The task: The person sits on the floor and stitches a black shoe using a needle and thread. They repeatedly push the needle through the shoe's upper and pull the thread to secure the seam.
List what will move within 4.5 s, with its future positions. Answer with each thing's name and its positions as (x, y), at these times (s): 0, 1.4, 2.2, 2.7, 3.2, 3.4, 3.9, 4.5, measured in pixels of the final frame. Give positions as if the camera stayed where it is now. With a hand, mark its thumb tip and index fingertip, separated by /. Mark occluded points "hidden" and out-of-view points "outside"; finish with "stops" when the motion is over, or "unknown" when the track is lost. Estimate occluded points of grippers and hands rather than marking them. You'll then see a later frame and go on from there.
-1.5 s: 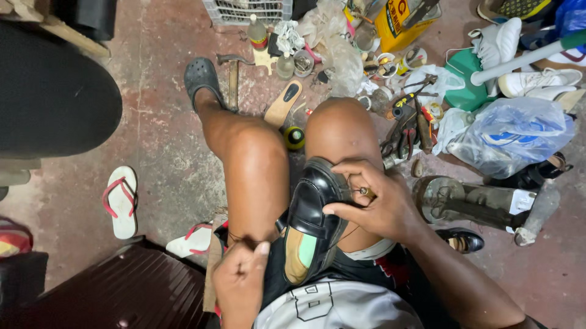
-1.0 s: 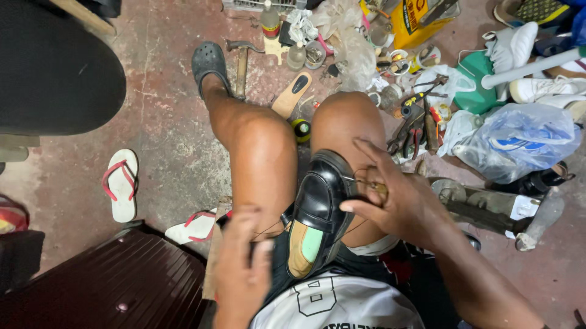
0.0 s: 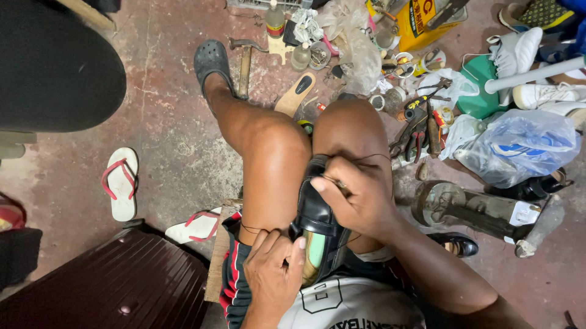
black leather shoe with green insole: (320, 219) (373, 215) (366, 209) (348, 208) (366, 215) (373, 218) stops
stitching awl needle: (341, 186) (455, 219) (409, 193) (382, 186) (400, 201) (408, 207) (422, 200) (415, 203)
black stitching thread: (371, 157) (422, 170) (410, 169) (381, 238) (414, 167) (430, 171) stops
left hand: (301, 246)/(289, 260) (359, 212)/(364, 199) (376, 243)/(378, 227) (365, 240)/(366, 219) (373, 255)/(374, 228) (380, 257)/(381, 234) (383, 258)/(383, 242) (370, 245)/(373, 218)
right hand: (319, 191)/(328, 197) (434, 214)/(425, 198) (425, 200)/(410, 190) (377, 189)/(385, 184) (416, 203)/(410, 197) (412, 216)/(420, 201) (430, 210)/(443, 191) (446, 208)/(422, 200)

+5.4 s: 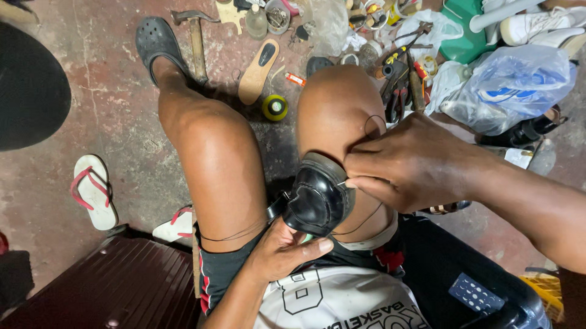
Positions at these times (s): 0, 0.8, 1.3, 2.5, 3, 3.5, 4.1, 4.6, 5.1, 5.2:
black leather shoe with green insole: (318, 199) (312, 192) (290, 203) (328, 215) (344, 208) (340, 213) (330, 207) (333, 210) (367, 182) (374, 182)
stitching awl needle: (345, 184) (380, 152) (388, 131) (394, 216) (391, 212) (386, 218) (382, 206) (435, 178) (426, 202) (435, 210)
black stitching thread: (374, 128) (341, 233) (274, 294) (400, 154) (406, 143) (399, 147) (393, 144) (397, 183) (402, 184) (414, 179)
left hand: (329, 247)/(334, 215) (185, 290)/(197, 275) (244, 278)/(224, 252) (322, 239)/(331, 241) (336, 233)/(325, 248) (335, 240)/(335, 249) (321, 231)/(316, 251) (299, 254)/(305, 240) (391, 211)/(390, 205) (378, 206)/(381, 194)
right hand: (354, 185)/(365, 176) (355, 158)/(351, 156) (359, 136)/(369, 137) (377, 224)/(374, 214) (400, 220)/(399, 212) (399, 218)/(403, 220) (373, 209)/(396, 200) (416, 186)/(467, 181) (400, 219)/(438, 198) (403, 250)/(412, 195)

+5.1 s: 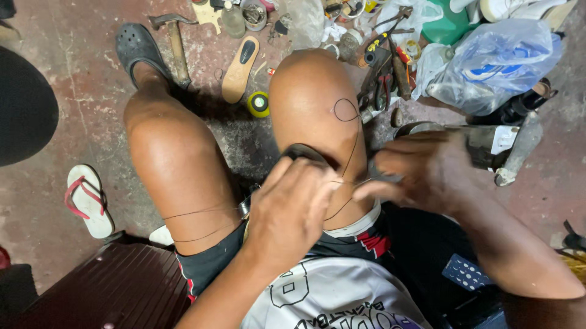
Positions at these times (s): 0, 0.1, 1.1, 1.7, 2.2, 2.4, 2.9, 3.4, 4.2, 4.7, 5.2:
black leather shoe with green insole: (307, 157) (313, 157) (304, 180) (281, 206) (268, 205) (264, 206) (270, 200) (257, 201) (233, 190) (252, 187) (275, 186)
stitching awl needle: (380, 177) (377, 180) hidden (372, 176) (329, 173) (327, 177) (330, 164) (314, 181) hidden hidden (324, 166)
black stitching thread: (350, 160) (353, 150) (340, 154) (337, 169) (209, 234) (193, 240) (173, 233) (179, 229) (151, 222) (156, 227) (178, 227)
left hand: (334, 185)/(330, 178) (320, 180)/(320, 168) (332, 215)/(297, 128) (235, 225)/(217, 195) (139, 268)/(120, 278) (187, 252)/(153, 237) (227, 230)/(223, 245) (247, 234)/(243, 241) (225, 235)/(211, 257) (233, 241)/(234, 228) (244, 189)/(278, 166)
right hand: (357, 198)/(392, 173) (349, 223)/(354, 167) (485, 57)/(506, 50) (342, 197)/(338, 149) (296, 194)/(303, 154) (294, 204)/(298, 138) (302, 203)/(304, 138) (283, 188)/(296, 189) (237, 138)/(258, 150) (262, 110)/(272, 138) (324, 125)/(319, 143)

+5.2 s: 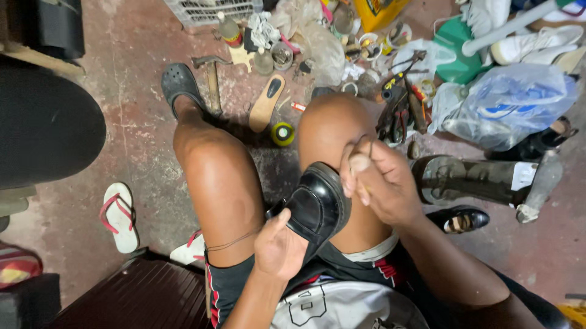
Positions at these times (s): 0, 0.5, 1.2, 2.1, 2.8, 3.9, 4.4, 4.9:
black leather shoe with green insole: (311, 210) (315, 207) (318, 209) (309, 214) (309, 215) (317, 215) (311, 208) (323, 221)
stitching awl needle: (363, 194) (361, 191) (353, 194) hidden (381, 190) (363, 205) (383, 212) (382, 220)
black stitching thread: (229, 243) (237, 237) (234, 238) (232, 244) (229, 257) hidden hidden (225, 263)
left hand: (284, 212)/(314, 192) (279, 215)/(309, 193) (296, 236)/(318, 209) (305, 244)/(318, 213) (139, 298)/(121, 300) (297, 248)/(300, 234) (325, 223)/(326, 217) (313, 241)/(325, 236)
right hand: (364, 158)/(359, 174) (385, 200)/(371, 184) (383, 202)/(363, 187) (340, 199)/(344, 194) (362, 200)/(363, 188) (374, 211)/(367, 202) (397, 223)/(393, 215) (392, 227)/(392, 222)

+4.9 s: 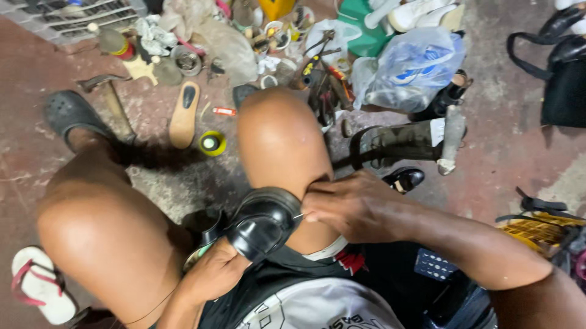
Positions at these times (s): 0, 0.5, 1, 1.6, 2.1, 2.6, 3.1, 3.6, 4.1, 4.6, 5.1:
black leather shoe with green insole: (258, 227) (259, 231) (256, 229) (258, 227) (241, 226) (235, 225) (233, 232) (227, 232) (200, 258) (219, 245) (216, 240)
stitching awl needle: (301, 216) (298, 225) (293, 222) (329, 201) (350, 205) (352, 196) (326, 210) (317, 211) (314, 226) (343, 190) (309, 233)
black stitching thread: (151, 311) (148, 315) (145, 317) (314, 203) (312, 215) (312, 210) (306, 224) (308, 216) (293, 232) (302, 210) (298, 246)
left hand: (251, 251)/(263, 241) (259, 253)/(271, 245) (260, 250)/(272, 242) (253, 249)/(249, 264) (282, 258)/(266, 241) (302, 230)/(297, 210) (284, 231)/(282, 213) (297, 236)/(295, 221) (274, 246)/(279, 207) (309, 255)/(283, 187) (308, 254)/(284, 188)
right hand: (311, 220)/(311, 215) (322, 231)/(310, 225) (307, 229)/(305, 219) (304, 212)/(343, 195) (324, 218)/(355, 202) (322, 205)/(360, 197) (318, 223)/(347, 209) (315, 220)/(338, 207) (314, 236)/(317, 227) (326, 188)/(324, 187) (331, 218)/(319, 204)

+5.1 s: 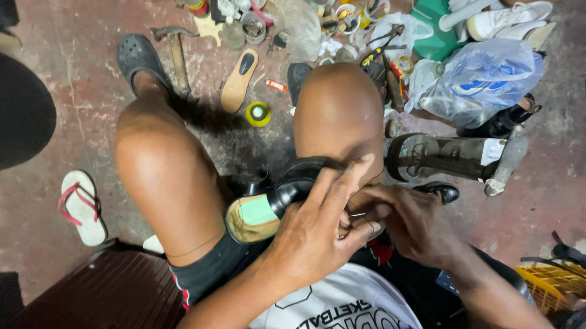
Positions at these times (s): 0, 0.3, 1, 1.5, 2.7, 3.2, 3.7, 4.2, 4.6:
black leather shoe with green insole: (284, 196) (300, 197) (283, 199) (293, 192) (278, 194) (297, 192) (299, 193) (293, 197) (288, 196)
stitching awl needle: (359, 216) (398, 200) (352, 196) hidden hidden hidden (349, 195) (345, 203) (346, 195)
black stitching thread: (353, 224) (368, 188) (200, 254) (184, 255) (180, 260) (364, 182) (367, 182) (368, 185) (199, 252)
left hand: (368, 232)/(364, 161) (258, 223)/(251, 202) (167, 270)/(149, 263) (263, 221)/(249, 240) (256, 221)/(241, 240) (298, 207)/(298, 195) (295, 207)/(296, 199) (306, 215)/(308, 204) (309, 220)/(312, 201)
right hand: (384, 207)/(377, 190) (388, 213)/(390, 175) (322, 207)/(339, 172) (343, 229)/(359, 164) (326, 173)/(336, 181) (403, 165)/(389, 157) (365, 207)/(351, 187) (378, 226)/(354, 196) (373, 205)/(354, 189)

